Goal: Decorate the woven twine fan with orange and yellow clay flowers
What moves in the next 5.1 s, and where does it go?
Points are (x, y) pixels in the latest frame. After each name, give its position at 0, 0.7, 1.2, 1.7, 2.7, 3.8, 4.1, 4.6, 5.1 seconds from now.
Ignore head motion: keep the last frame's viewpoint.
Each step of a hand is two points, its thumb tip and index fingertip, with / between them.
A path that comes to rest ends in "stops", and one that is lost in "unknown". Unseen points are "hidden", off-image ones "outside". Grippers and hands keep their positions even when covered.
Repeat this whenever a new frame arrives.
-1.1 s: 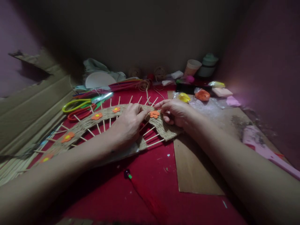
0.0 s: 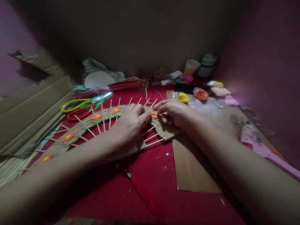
left hand: (145, 126)/(152, 120) (146, 120)/(152, 117) (149, 119)/(152, 118) (151, 117)/(153, 116) (150, 118)/(151, 118) (139, 117)/(145, 115) (138, 123)/(140, 119) (165, 187)/(171, 186) (173, 195)/(165, 199)
right hand: (157, 112)/(155, 109) (155, 112)/(152, 111) (154, 109)/(153, 111) (154, 109)/(152, 111) (154, 110)/(152, 112) (153, 113)/(152, 111) (153, 109)/(153, 111) (158, 105)/(159, 107) (186, 96)/(184, 88)

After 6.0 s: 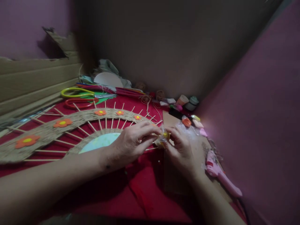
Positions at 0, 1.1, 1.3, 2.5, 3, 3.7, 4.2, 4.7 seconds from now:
yellow clay in clear plastic wrapper: (164, 136) (159, 142) (159, 143) (159, 144) (159, 144) (163, 141) stops
left hand: (156, 136)/(162, 135) (153, 144)/(153, 144) (153, 143)/(152, 146) (156, 146)/(151, 150) (153, 144)/(152, 147) (151, 122)/(151, 127) (151, 125)/(150, 124) (151, 122)/(150, 129)
right hand: (164, 139)/(159, 133) (155, 146)/(153, 132) (155, 147)/(154, 129) (156, 149)/(154, 129) (154, 147)/(153, 144) (160, 140)/(157, 142) stops

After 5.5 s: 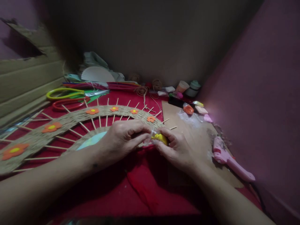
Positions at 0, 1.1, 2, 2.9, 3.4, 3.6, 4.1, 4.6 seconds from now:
yellow clay in clear plastic wrapper: (159, 138) (160, 139) (160, 138) (164, 135) (166, 131) (170, 132) (191, 113) (181, 111)
left hand: (149, 136)/(153, 135) (146, 123)/(148, 123) (146, 120)/(148, 124) (146, 120)/(149, 119) (148, 122)/(152, 123) (147, 124)/(148, 127) (147, 121)/(153, 119) (146, 119)/(147, 121)
right hand: (155, 140)/(151, 138) (155, 138)/(151, 140) (155, 138)/(151, 138) (158, 137)/(158, 133) (171, 122)/(165, 123) (174, 123)/(168, 120) (188, 107)/(188, 106) (184, 106)/(183, 104)

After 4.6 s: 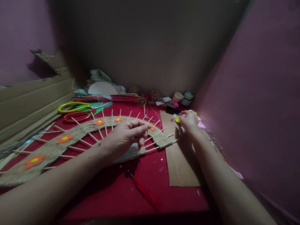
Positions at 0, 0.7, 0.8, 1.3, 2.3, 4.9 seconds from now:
left hand: (149, 128)/(150, 130) (156, 118)/(156, 119) (157, 120)/(158, 120) (154, 122)/(154, 123) (152, 127)/(154, 129) (150, 132)/(150, 134)
right hand: (180, 115)/(179, 113) (166, 129)/(161, 127) (166, 130)/(161, 126) (166, 129)/(161, 127) (166, 129)/(161, 128) (168, 127)/(163, 125)

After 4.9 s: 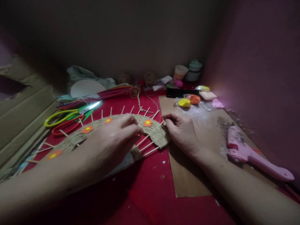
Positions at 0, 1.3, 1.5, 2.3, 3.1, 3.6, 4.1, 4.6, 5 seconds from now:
left hand: (138, 137)/(141, 138) (176, 219)/(174, 220) (178, 224)/(173, 224) (174, 214)/(174, 218) (176, 217)/(174, 219) (173, 223)/(173, 222) (174, 216)/(171, 219) (171, 218)/(171, 220) (174, 220)/(171, 220)
right hand: (168, 120)/(161, 119) (152, 117)/(149, 113) (151, 116)/(148, 113) (147, 122)/(149, 121) (146, 121)/(150, 119) (148, 120)/(151, 120) (161, 115)/(160, 117) (153, 131)/(141, 121) (150, 129)/(139, 119)

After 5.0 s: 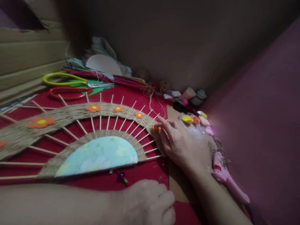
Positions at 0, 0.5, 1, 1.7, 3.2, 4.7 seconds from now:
left hand: (166, 220)/(164, 220) (166, 223)/(162, 221) (166, 218)/(163, 216) outside/(173, 222) outside (174, 222)/outside
right hand: (163, 131)/(156, 118) (165, 130)/(158, 117) (165, 131)/(158, 120) (172, 133)/(165, 121) (173, 133)/(170, 120) (173, 128)/(171, 129)

